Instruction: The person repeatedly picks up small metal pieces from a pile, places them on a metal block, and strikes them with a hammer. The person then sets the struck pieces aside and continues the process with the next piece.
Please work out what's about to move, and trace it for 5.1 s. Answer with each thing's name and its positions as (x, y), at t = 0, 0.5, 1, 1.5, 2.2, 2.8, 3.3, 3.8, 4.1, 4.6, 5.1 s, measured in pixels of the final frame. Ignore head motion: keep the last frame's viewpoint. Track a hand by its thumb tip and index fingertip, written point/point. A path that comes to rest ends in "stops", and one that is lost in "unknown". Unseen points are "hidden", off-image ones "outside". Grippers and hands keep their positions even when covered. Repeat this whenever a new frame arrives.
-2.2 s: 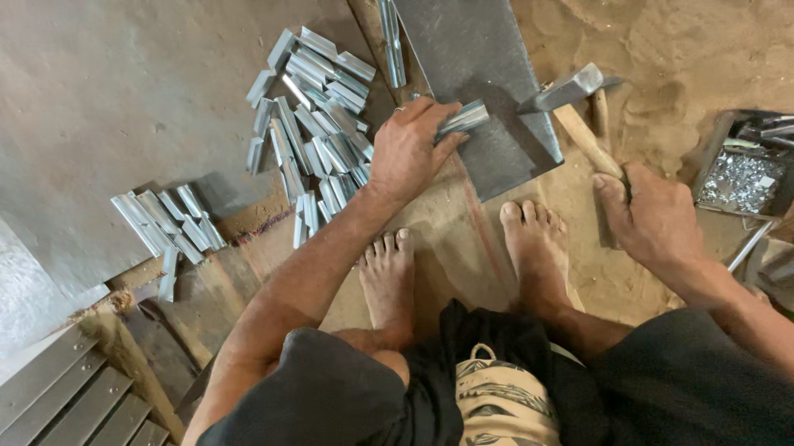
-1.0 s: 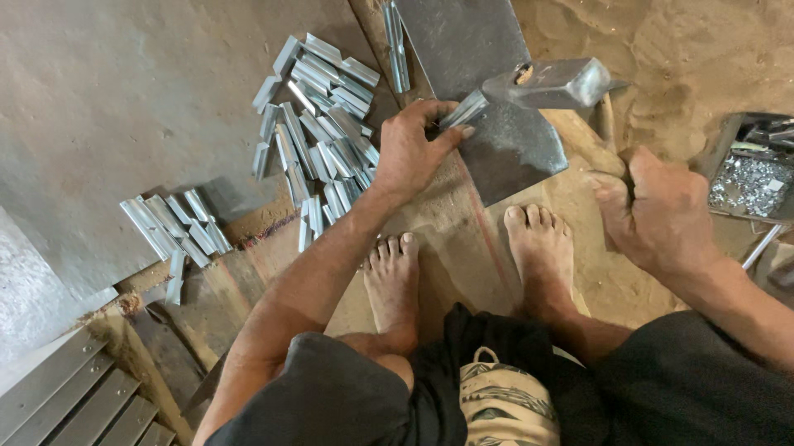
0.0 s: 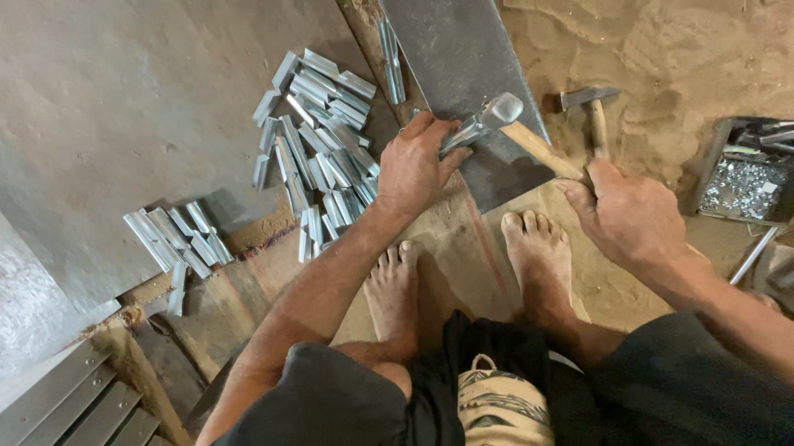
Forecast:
large wooden-handled hammer: (536, 146) (557, 165) (576, 127) (555, 206) (555, 206) (573, 189) (570, 178) (610, 149) (615, 133) (577, 146) (571, 137)
shiny metal hinge piece: (459, 136) (467, 136) (487, 127) (416, 101) (383, 132) (466, 155) (479, 162) (468, 143) (481, 126) stops
left hand: (467, 153)/(457, 125) (468, 155)/(456, 129) (481, 148)/(465, 115) (431, 127)/(425, 101) (402, 137)/(415, 143) (472, 173)/(467, 142) (486, 175)/(477, 149) (468, 167)/(462, 131) (480, 150)/(475, 110) stops
right hand: (566, 189)/(597, 185) (580, 189)/(599, 221) (581, 167)/(610, 176) (633, 157)/(612, 142) (485, 125)/(491, 115) (597, 229)/(625, 222) (612, 225)/(642, 216) (631, 198)/(660, 198) (641, 190)/(664, 188) (616, 202)/(646, 193) (618, 199)/(646, 192)

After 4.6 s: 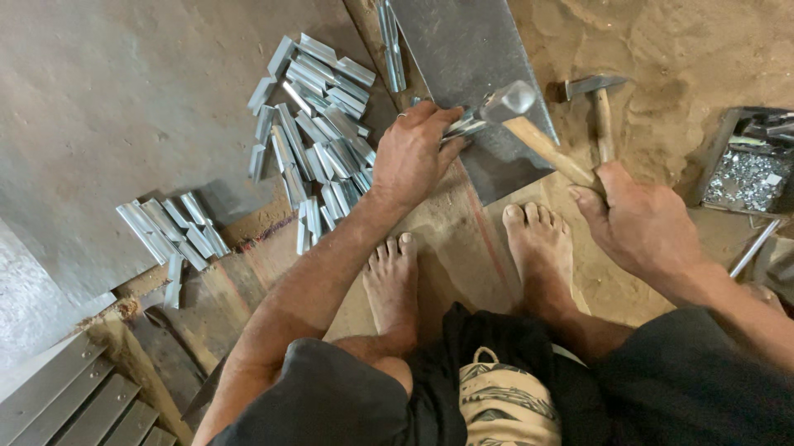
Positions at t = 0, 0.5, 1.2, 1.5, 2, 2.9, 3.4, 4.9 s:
large wooden-handled hammer: (543, 145) (539, 137) (530, 140) (536, 143) (578, 153) (544, 189) (544, 189) (538, 174)
shiny metal hinge piece: (459, 129) (458, 128) (456, 129) (459, 127) (459, 127) (217, 217) stops
shiny metal hinge piece: (261, 144) (261, 144) (261, 144) (261, 144) (261, 144) (257, 120) (343, 136) (450, 145)
left hand: (464, 145)/(458, 112) (461, 144)/(455, 112) (462, 143)/(455, 115) (464, 145)/(455, 118) (465, 147)/(454, 119) (256, 118)/(242, 102) (350, 148)/(337, 128) (452, 161)/(446, 139)
right hand: (577, 195)/(604, 187) (580, 192)/(605, 186) (572, 189)/(598, 181) (570, 192)/(594, 188) (593, 192)/(607, 176) (607, 132)/(593, 124) (558, 103)/(552, 105) (554, 203)/(580, 196)

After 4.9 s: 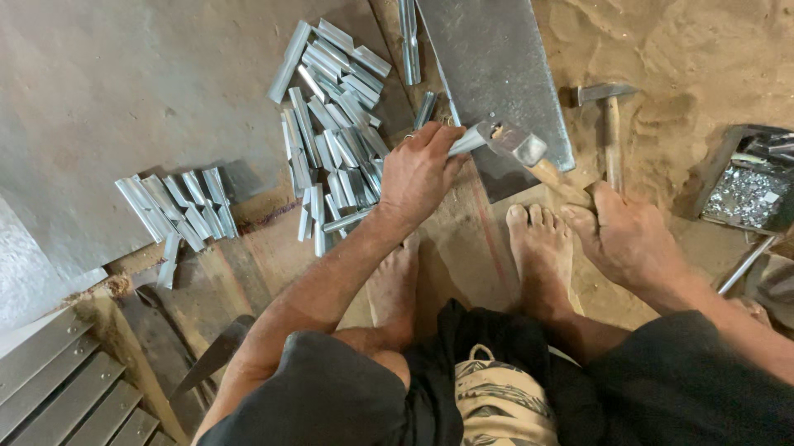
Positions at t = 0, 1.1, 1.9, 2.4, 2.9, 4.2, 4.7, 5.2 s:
large wooden-handled hammer: (552, 177) (555, 144) (573, 140) (585, 152) (571, 132) (537, 198) (539, 193) (556, 177)
shiny metal hinge piece: (466, 141) (475, 123) (477, 120) (476, 123) (465, 119) (382, 124) (456, 133) (465, 151)
left hand: (464, 158)/(460, 136) (466, 143)/(467, 113) (468, 143)/(465, 113) (470, 145)/(465, 118) (460, 143)/(449, 115) (370, 114)/(414, 125) (452, 148)/(446, 117) (464, 166)/(457, 143)
right hand: (564, 208)/(590, 204) (581, 193)/(606, 191) (584, 186)/(610, 184) (598, 180)/(605, 194) (571, 176)/(591, 187) (471, 114)/(479, 98) (538, 222)/(569, 216) (578, 214)/(595, 200)

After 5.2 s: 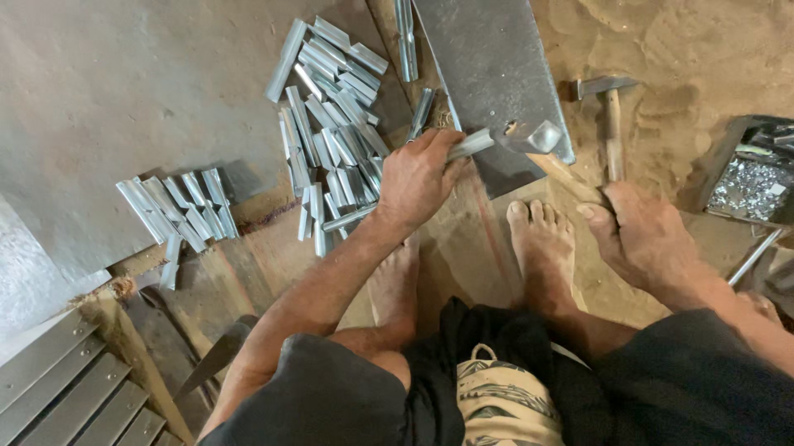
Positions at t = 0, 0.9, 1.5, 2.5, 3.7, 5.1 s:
large wooden-handled hammer: (561, 172) (591, 138) (564, 140) (561, 135) (560, 190) (538, 161)
shiny metal hinge piece: (466, 146) (471, 123) (473, 121) (448, 124) (223, 193) (223, 193)
shiny metal hinge piece: hidden hidden hidden hidden (368, 128) (460, 139)
left hand: (467, 162)/(459, 139) (471, 142)/(469, 109) (469, 141)/(467, 110) (447, 144)/(436, 116) (375, 125)/(374, 103) (465, 156)/(459, 130)
right hand: (585, 210)/(602, 196) (605, 187)/(624, 189) (585, 186)/(609, 179) (571, 171)/(587, 182) (587, 118)/(583, 122) (573, 206)/(594, 199)

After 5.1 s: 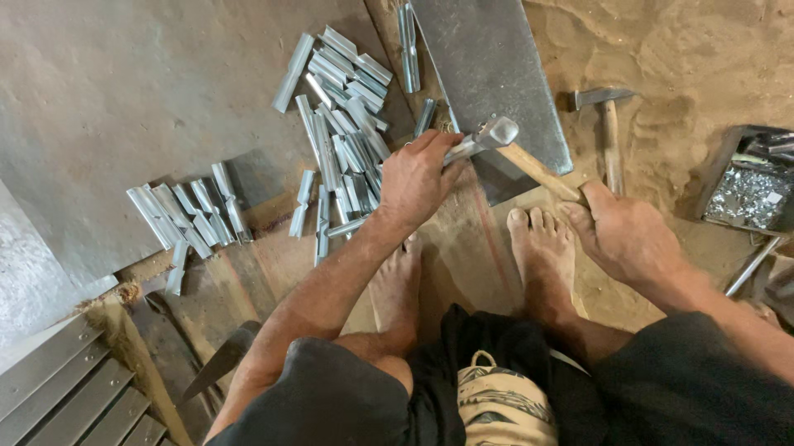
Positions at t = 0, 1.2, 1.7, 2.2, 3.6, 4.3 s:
large wooden-handled hammer: (536, 170) (553, 147) (552, 137) (573, 142) (558, 200) (558, 200)
shiny metal hinge piece: (460, 149) (474, 125) (478, 124) (478, 125) (402, 115) (377, 94)
left hand: (465, 165)/(459, 141) (474, 143)/(473, 113) (477, 141)/(475, 113) (479, 144)/(473, 116) (420, 123)/(416, 105) (396, 103)/(402, 108)
right hand: (571, 213)/(592, 207) (583, 195)/(609, 195) (580, 192)/(608, 191) (589, 188)/(616, 182) (719, 171)/(738, 164) outside

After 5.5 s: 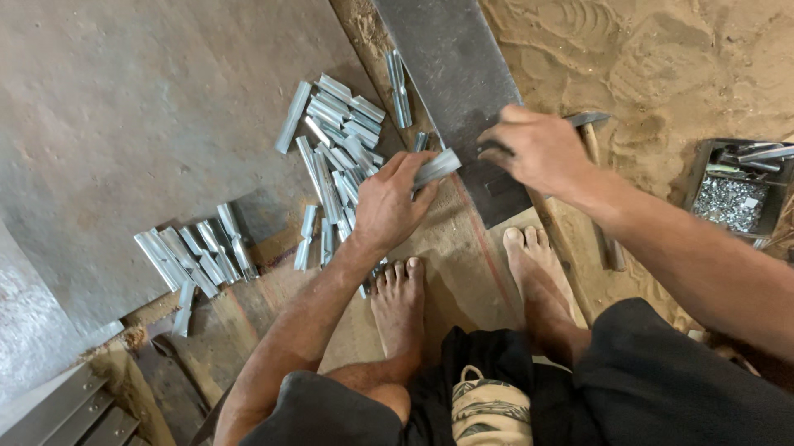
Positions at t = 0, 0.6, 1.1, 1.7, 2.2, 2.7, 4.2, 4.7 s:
large wooden-handled hammer: (550, 229) (572, 198) (549, 204) (576, 165) (532, 174) (545, 165) (533, 172) (550, 178)
shiny metal hinge piece: (434, 170) (462, 181) (463, 183) (463, 158) stops
left hand: (436, 184)/(429, 154) (466, 195)/(458, 171) (466, 199)/(459, 172) (466, 176)/(459, 148) (467, 175)/(459, 149) (468, 177)/(459, 152) stops
right hand: (478, 155)/(483, 142) (595, 225)/(610, 226) (568, 233)/(592, 231) (596, 204)/(616, 220) (565, 212)/(591, 216) (576, 208)/(597, 209) (566, 214)/(579, 212) (568, 194)/(573, 177)

